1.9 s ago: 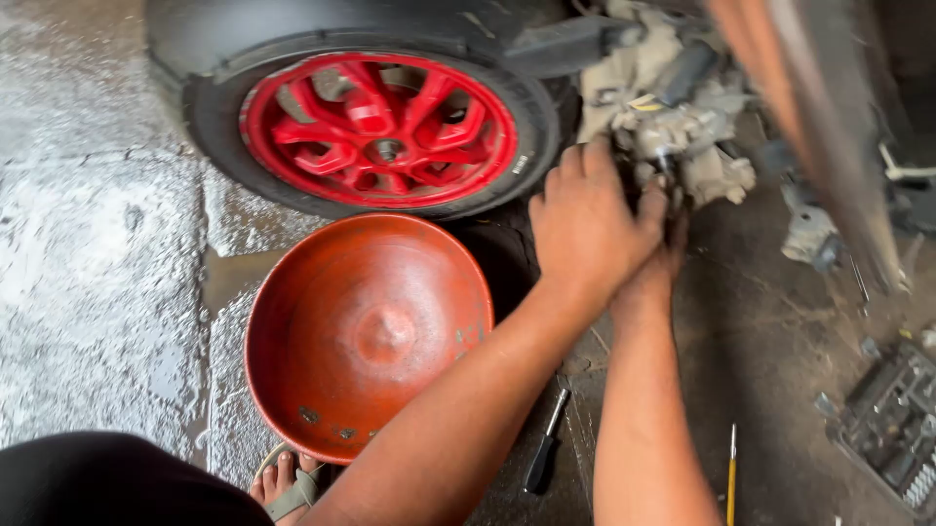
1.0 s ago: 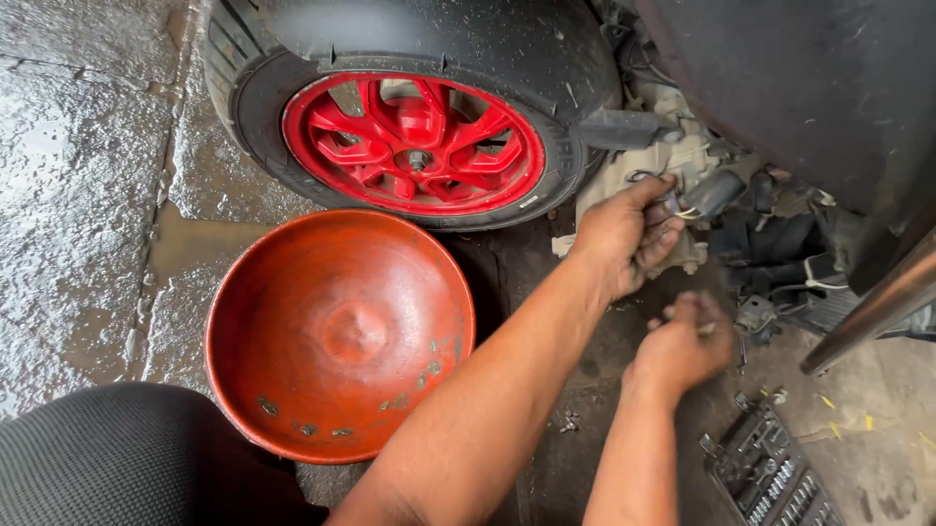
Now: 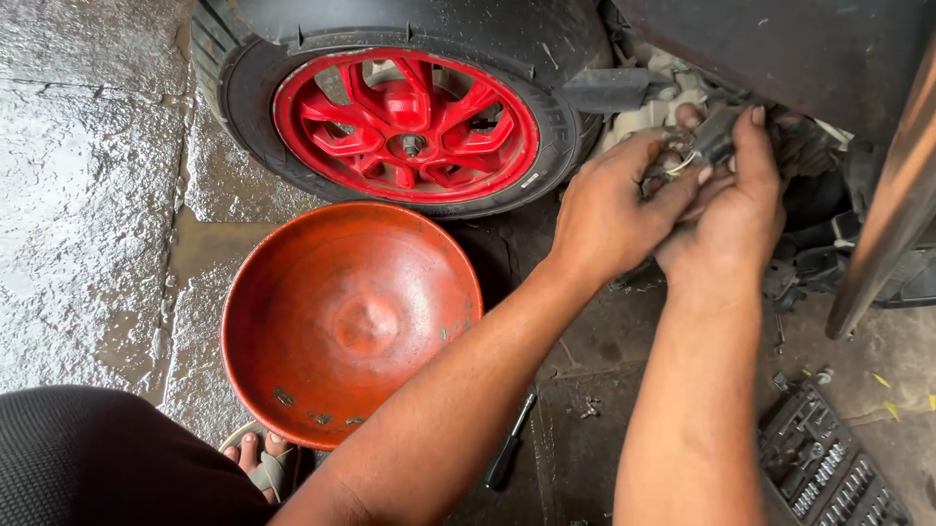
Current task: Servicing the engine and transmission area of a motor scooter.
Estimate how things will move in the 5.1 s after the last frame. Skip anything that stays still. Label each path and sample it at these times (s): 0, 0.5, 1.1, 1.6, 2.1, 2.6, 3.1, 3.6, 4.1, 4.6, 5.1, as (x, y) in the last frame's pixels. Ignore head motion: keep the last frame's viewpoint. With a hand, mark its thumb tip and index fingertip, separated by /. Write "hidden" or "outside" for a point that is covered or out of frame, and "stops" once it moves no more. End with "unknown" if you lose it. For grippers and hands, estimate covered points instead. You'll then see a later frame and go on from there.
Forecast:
wiring connector with gray rubber boot: (717, 131) (708, 129) (707, 127) (703, 126) (694, 136) (698, 145) (687, 154) (691, 166) (705, 157) (703, 158) hidden
left hand: (701, 181)/(676, 142) (703, 170)/(679, 116) (676, 141)/(676, 166) (674, 152)/(673, 161) (664, 158)/(669, 164) (667, 168)/(668, 174) (684, 177)/(673, 168) (685, 192)/(677, 133) (703, 186)/(681, 131) (698, 186)/(676, 151) (670, 152)/(647, 180)
right hand: (762, 113)/(717, 105) (747, 113)/(711, 106) (770, 120)/(701, 110) (762, 120)/(711, 107) (752, 117)/(710, 106) (748, 127)/(719, 114) (720, 157)/(691, 165) (716, 167)/(681, 192) (736, 159)/(747, 161) (759, 139)/(736, 182) (745, 176)/(756, 161)

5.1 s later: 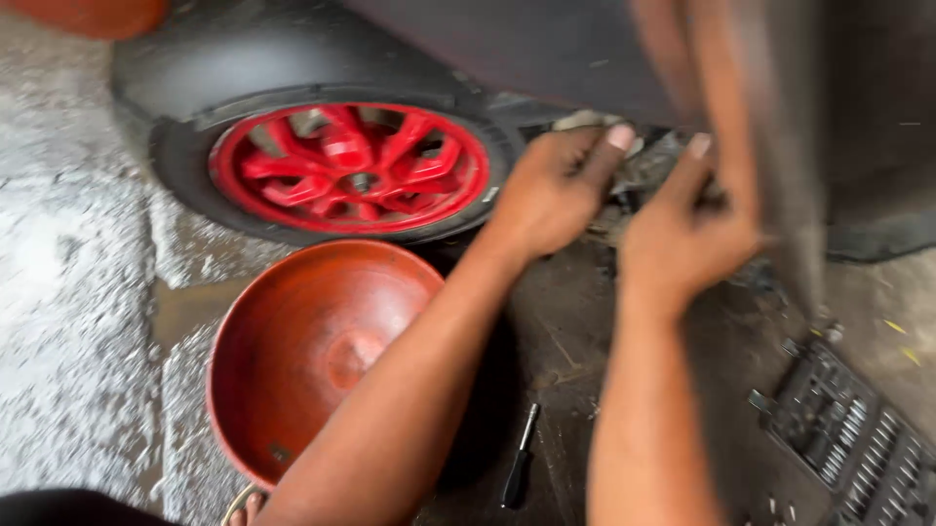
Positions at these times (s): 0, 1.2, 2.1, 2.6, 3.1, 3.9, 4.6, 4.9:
left hand: (626, 135)/(613, 166) (698, 195)/(681, 163) (458, 131)/(452, 124) (684, 178)/(666, 199) (664, 183)/(664, 185) (655, 187)/(643, 184) (705, 193)/(692, 199) (704, 154)/(713, 142)
right hand: (708, 147)/(719, 128) (689, 213)/(683, 234) (656, 223)/(646, 233) (744, 222)/(747, 220) (713, 209)/(696, 235) (719, 216)/(725, 221) (685, 212)/(675, 233) (607, 242)/(628, 245)

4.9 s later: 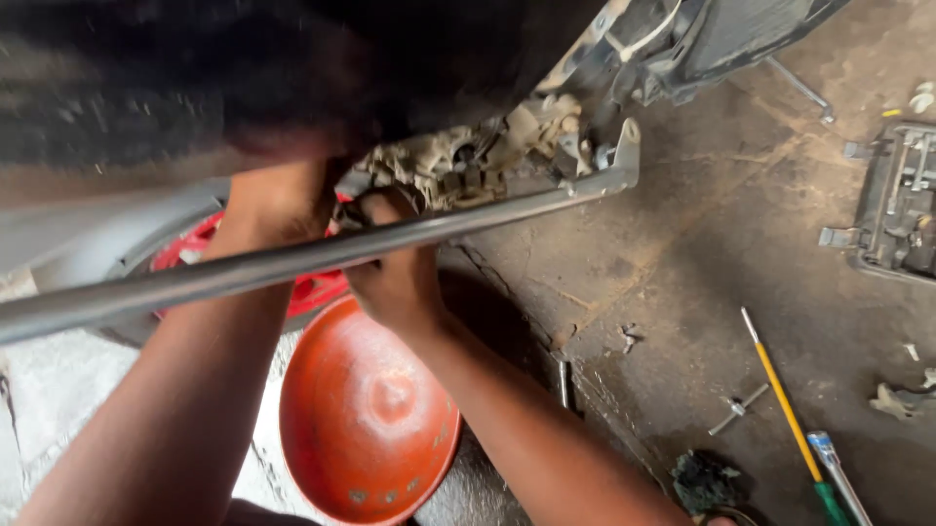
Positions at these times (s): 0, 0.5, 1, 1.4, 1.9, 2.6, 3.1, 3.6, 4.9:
left hand: (339, 108)/(339, 91) (386, 207)/(389, 205) (437, 203)/(434, 177) (432, 204)/(433, 180) (422, 184)/(425, 167) (429, 198)/(435, 183) (426, 193)/(429, 182) (430, 194)/(430, 181) (409, 267)/(413, 272)
right hand: (341, 235)/(355, 226) (490, 199)/(526, 158) (490, 157)/(505, 123) (476, 134)/(482, 97) (493, 133)/(510, 117) (494, 136)/(498, 111) (488, 127)/(498, 118) (476, 128)/(487, 121) (611, 265)/(617, 259)

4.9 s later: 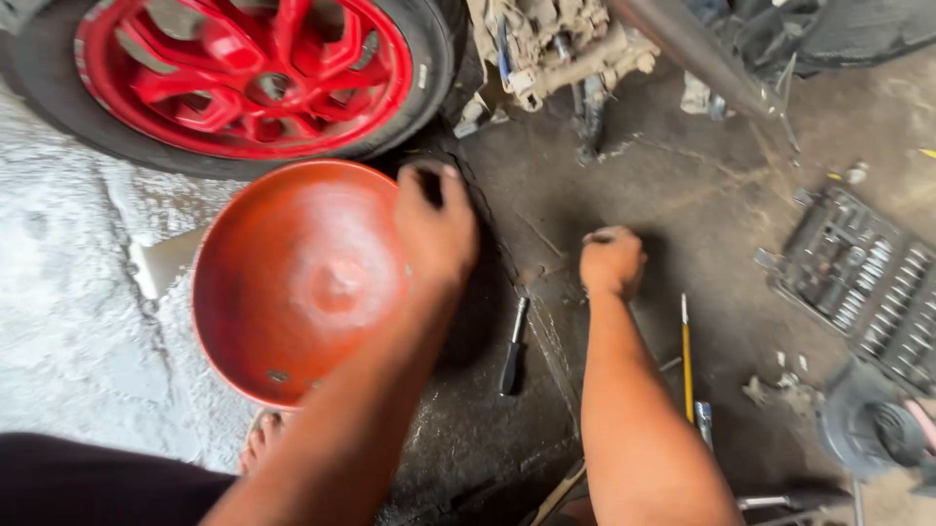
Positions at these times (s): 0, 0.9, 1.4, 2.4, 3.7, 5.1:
orange plastic basin: (314, 285) (314, 285) (314, 285) (442, 273) (502, 239) (502, 239)
black-handled socket driver: (513, 348) (448, 188) (455, 155) (424, 136) (512, 152) (567, 180)
left hand: (445, 170)/(439, 178) (504, 191)/(525, 212) (514, 180)/(514, 212) (468, 140)/(510, 162) (492, 144)/(528, 162) (505, 155)/(533, 174)
right hand: (592, 236)/(596, 232) (483, 160)/(475, 160) (499, 137)/(495, 124) (551, 280)/(561, 285) (656, 390)/(676, 407) (726, 360)/(745, 365)

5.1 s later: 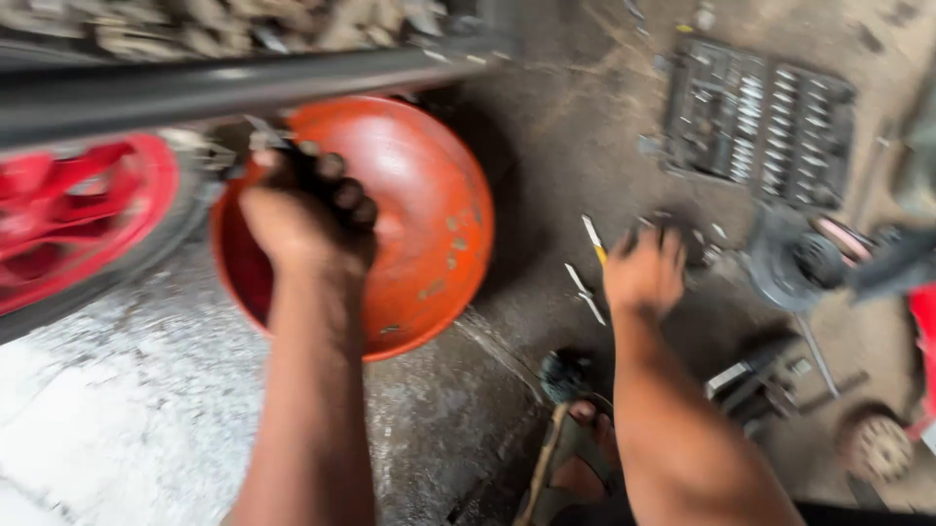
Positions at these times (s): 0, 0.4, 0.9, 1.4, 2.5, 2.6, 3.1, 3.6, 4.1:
black-handled socket driver: (300, 165) (311, 148) (310, 158) (301, 152) (229, 140) (245, 126) (261, 126) (255, 133) (235, 157)
small metal sliding T-handle: (585, 294) (594, 254) (405, 214) (361, 224) (347, 167) (378, 147) (396, 142) (363, 149) (324, 157)
left hand: (264, 145)/(303, 156) (275, 131)/(303, 128) (268, 143)/(323, 129) (263, 141)/(319, 132) (266, 170)/(246, 191) (263, 169)/(250, 187) (276, 177)/(261, 191) (318, 159)/(311, 149) (211, 161)/(287, 174)
right hand: (624, 236)/(644, 232) (583, 271)/(601, 259) (402, 214)/(401, 212) (360, 216)/(347, 221) (359, 118)/(332, 136) (397, 98)/(371, 122) (399, 83)/(389, 108) (235, 21)/(247, 103) (316, 154)/(300, 146)

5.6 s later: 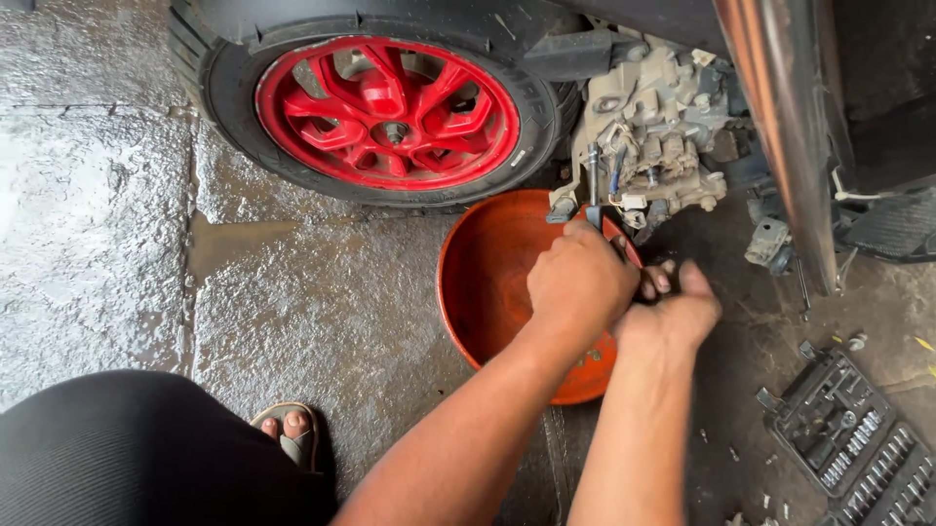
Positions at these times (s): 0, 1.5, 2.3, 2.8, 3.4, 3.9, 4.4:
black-handled socket driver: (595, 215) (597, 224) (611, 224) (612, 232) (610, 236) stops
left hand: (624, 245)/(579, 246) (636, 251)/(573, 250) (682, 311)/(634, 281) (633, 309)/(614, 303) (678, 381)/(635, 304) (656, 359)/(636, 307) (675, 375)/(659, 293)
right hand: (690, 256)/(678, 270) (664, 267)/(633, 247) (733, 314)/(675, 236) (693, 270)/(663, 226) (709, 281)/(659, 245) (732, 287)/(685, 287) (717, 283)/(688, 283)

